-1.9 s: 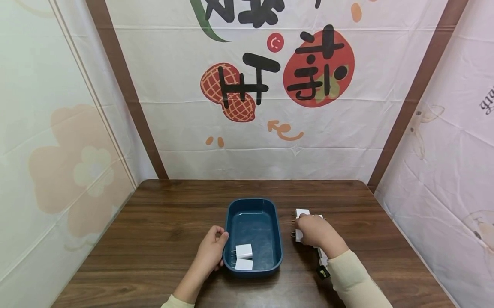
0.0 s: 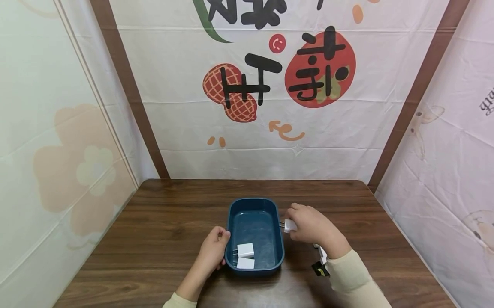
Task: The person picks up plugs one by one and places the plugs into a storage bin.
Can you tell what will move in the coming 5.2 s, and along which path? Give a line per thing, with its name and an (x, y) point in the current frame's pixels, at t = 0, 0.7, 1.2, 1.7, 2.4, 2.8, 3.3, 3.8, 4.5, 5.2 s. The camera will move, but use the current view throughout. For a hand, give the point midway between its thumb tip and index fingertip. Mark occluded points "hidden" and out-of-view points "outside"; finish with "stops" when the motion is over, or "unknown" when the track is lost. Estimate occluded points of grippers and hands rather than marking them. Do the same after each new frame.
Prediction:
white charger plug: (291, 226) (278, 225) (270, 225) (261, 225) (253, 227) (249, 229) (247, 233) (245, 235) stops
right hand: (279, 226) (266, 224) (256, 225) (248, 225) (240, 226) (237, 228) (234, 233) (233, 235) stops

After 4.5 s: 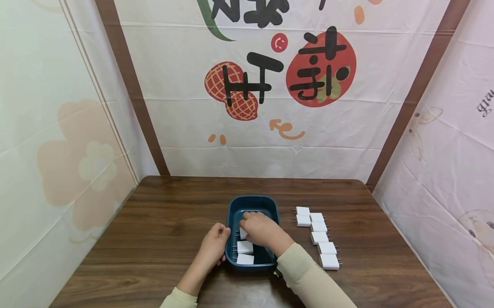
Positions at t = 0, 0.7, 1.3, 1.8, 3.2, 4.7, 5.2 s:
right hand: (234, 233) (234, 234) (232, 235) (232, 234) (237, 232) (272, 214) (281, 214)

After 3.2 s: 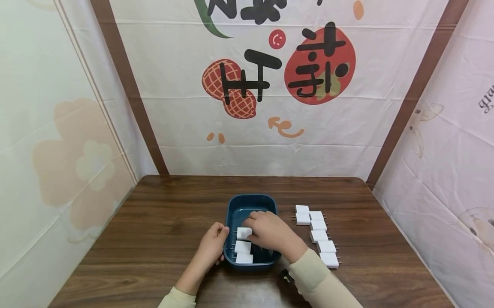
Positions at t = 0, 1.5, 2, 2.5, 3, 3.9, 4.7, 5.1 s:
right hand: (235, 231) (270, 213) (280, 213) (285, 212) (285, 214) stops

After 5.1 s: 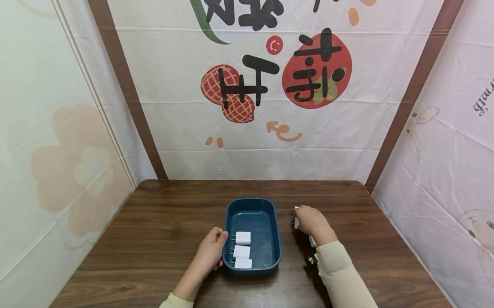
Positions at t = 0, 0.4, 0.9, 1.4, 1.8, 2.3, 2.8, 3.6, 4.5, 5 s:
white charger plug: (297, 223) (296, 222) (293, 219) (291, 215) (287, 215) (280, 215) (271, 213) (257, 213) (245, 216) (242, 219)
right hand: (286, 221) (285, 219) (281, 219) (278, 215) (273, 214) (267, 215) (257, 213) (244, 212) (233, 216) (229, 219)

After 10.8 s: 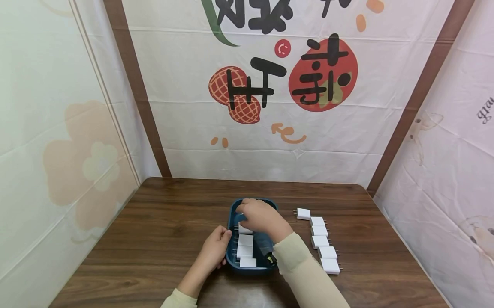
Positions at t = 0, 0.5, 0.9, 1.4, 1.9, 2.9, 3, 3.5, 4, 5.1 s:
right hand: (228, 218) (235, 214) (240, 217) (247, 217) (255, 214) (274, 206) (275, 205) (281, 206) (286, 209) (292, 210)

